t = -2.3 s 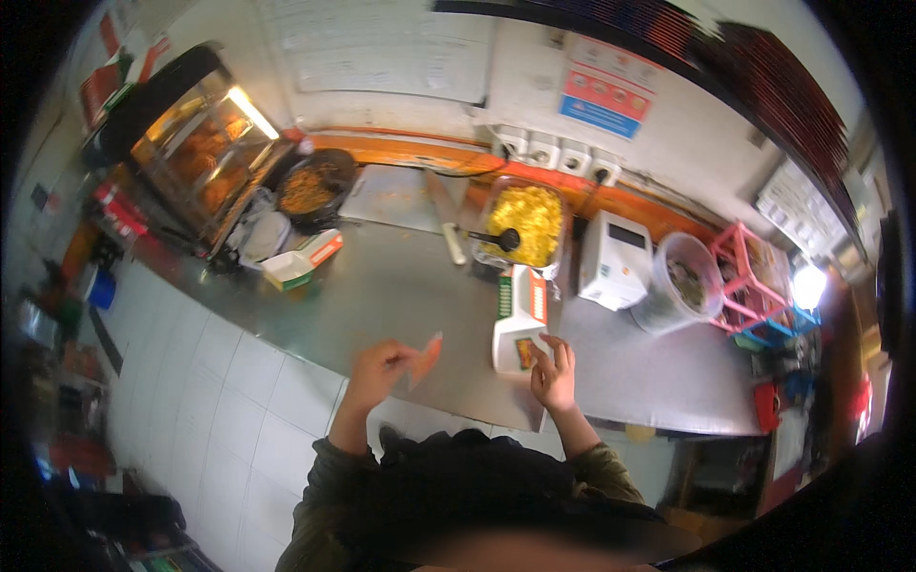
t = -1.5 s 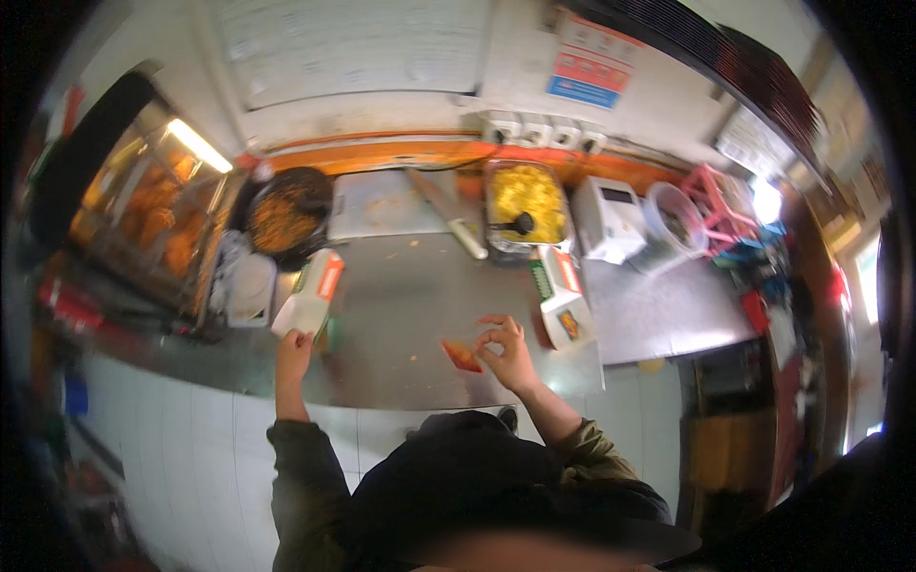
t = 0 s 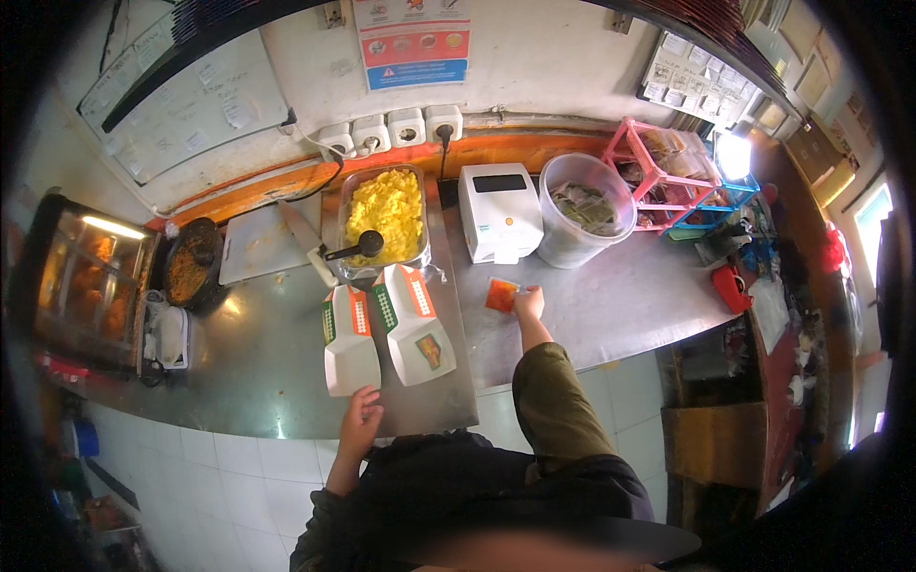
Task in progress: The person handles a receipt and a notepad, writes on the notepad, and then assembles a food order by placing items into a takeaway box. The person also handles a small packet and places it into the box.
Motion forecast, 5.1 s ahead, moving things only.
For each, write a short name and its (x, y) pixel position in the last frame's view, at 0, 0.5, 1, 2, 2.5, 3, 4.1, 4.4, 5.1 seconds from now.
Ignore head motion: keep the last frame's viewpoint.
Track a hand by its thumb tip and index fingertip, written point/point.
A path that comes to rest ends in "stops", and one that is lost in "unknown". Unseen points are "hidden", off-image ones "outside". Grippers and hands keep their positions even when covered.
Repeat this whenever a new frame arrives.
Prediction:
orange sauce packet: (501, 296) (494, 297) (490, 287) (383, 342) (376, 354) hidden (472, 328) (522, 312) (542, 280)
empty white takeaway box with orange and green sides: (349, 343) (352, 348) (344, 350) (331, 351) (324, 342) (286, 334) (302, 332) (350, 327) (354, 336)
white takeaway box with a sachet inside: (412, 326) (412, 326) (412, 326) (412, 326) (426, 317) (367, 328) (351, 329) (419, 327) (421, 330)
left hand: (379, 411)/(371, 386) (388, 416)/(379, 390) (395, 415)/(382, 383) (384, 416)/(372, 391) (360, 413)/(354, 389) (326, 404)/(316, 382) (334, 356)/(329, 356) (389, 353)/(377, 349) (304, 424)/(294, 410)
right hand: (515, 294)/(527, 290) (509, 294)/(512, 290) (501, 288)/(505, 283) (391, 347)/(398, 337) (466, 335)/(473, 337) (405, 361)/(410, 355) (491, 330)/(490, 325) (537, 315)/(537, 312) (567, 291)/(576, 289)

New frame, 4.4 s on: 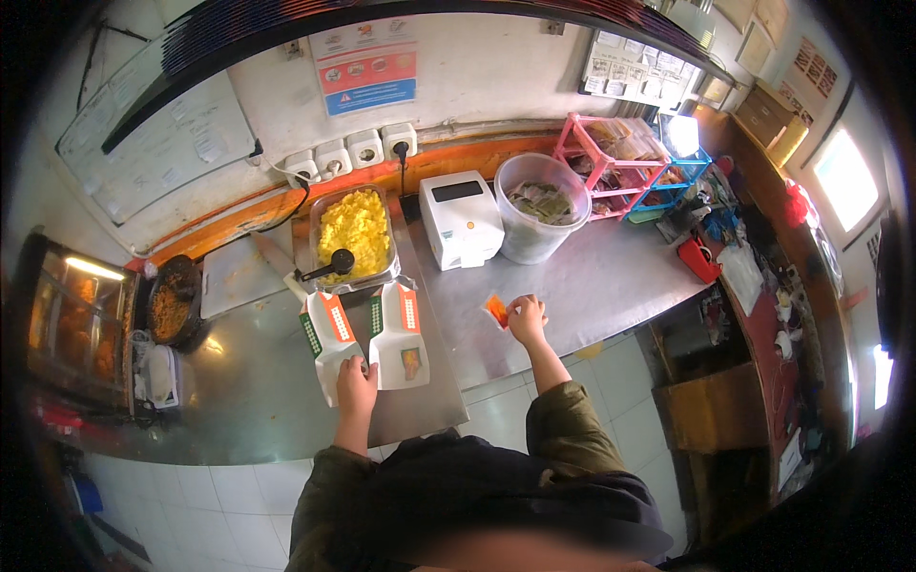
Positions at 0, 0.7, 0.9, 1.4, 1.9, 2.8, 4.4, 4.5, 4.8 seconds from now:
orange sauce packet: (495, 310) (510, 278) (510, 278) (510, 278) (510, 278) hidden hidden hidden hidden
left hand: (372, 366)/(361, 363) (300, 445)/(288, 432) (289, 438)/(275, 423) (414, 432)/(427, 408) (548, 510)/(549, 508) (731, 491)/(730, 493) (805, 520)/(806, 518) (806, 517)/(806, 515) (803, 513)/(804, 511)
right hand: (510, 312)/(510, 309) (536, 286)/(545, 284) (534, 339)/(546, 332) (518, 509)/(525, 508) (567, 560)/(562, 550) (654, 563)/(647, 567) (799, 534)/(802, 533) (804, 526)/(808, 524) (808, 518)/(813, 518)

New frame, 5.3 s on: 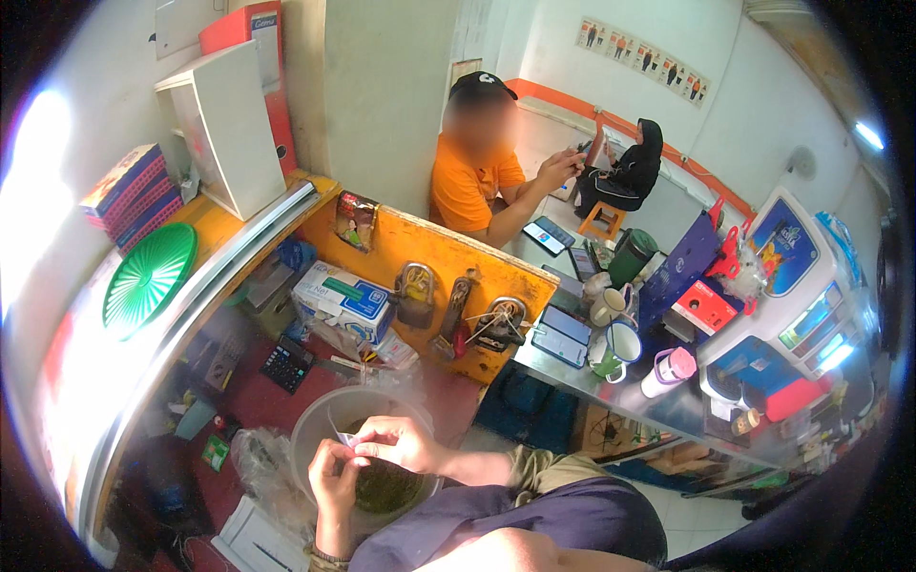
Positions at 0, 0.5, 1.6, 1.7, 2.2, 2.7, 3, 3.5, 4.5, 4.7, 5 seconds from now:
small clear zip bag: (345, 433) (350, 436) (360, 439) (368, 446) (370, 434) (385, 443) (386, 446) (406, 460) outside outside outside
left hand: (362, 458)/(353, 461) (365, 457)/(358, 457) (372, 463)/(365, 462) (374, 461)/(365, 463) (383, 457)/(371, 463) (375, 451)/(370, 446) (370, 451)/(363, 447) (370, 460)/(351, 442) outside outside outside
right hand: (360, 451)/(355, 448) (363, 455)/(364, 446) (371, 456)/(377, 451) (376, 457)/(379, 451) (378, 438)/(384, 431) (389, 437)/(393, 437) (398, 437)/(396, 434) (425, 458)/(424, 454) outside outside outside

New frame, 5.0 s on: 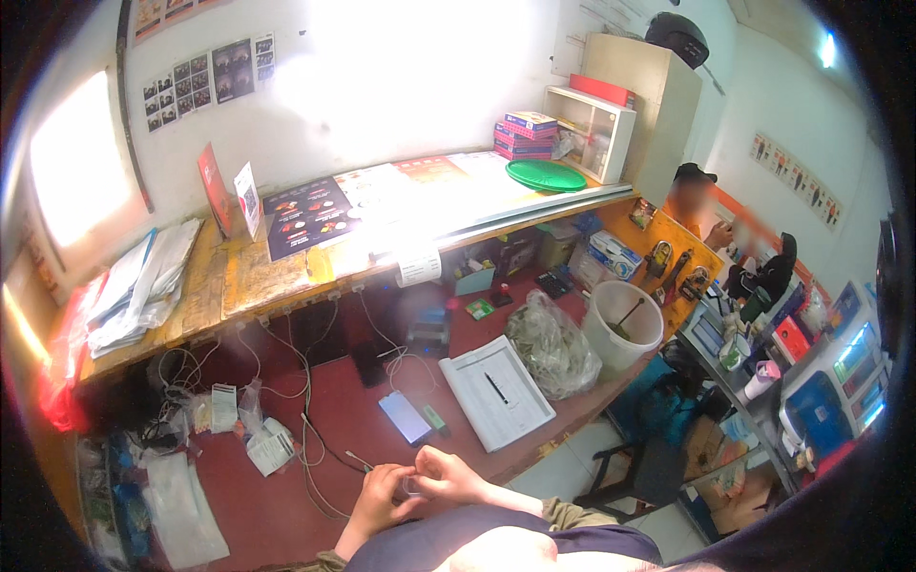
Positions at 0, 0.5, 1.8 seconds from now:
small clear zip bag: (409, 486) (391, 496) (294, 544)
left hand: (420, 502)/(411, 473) (400, 510)/(394, 485) (300, 536)/(286, 536)
right hand: (416, 477)/(421, 472) (402, 493)/(405, 488) (310, 524)/(300, 520)

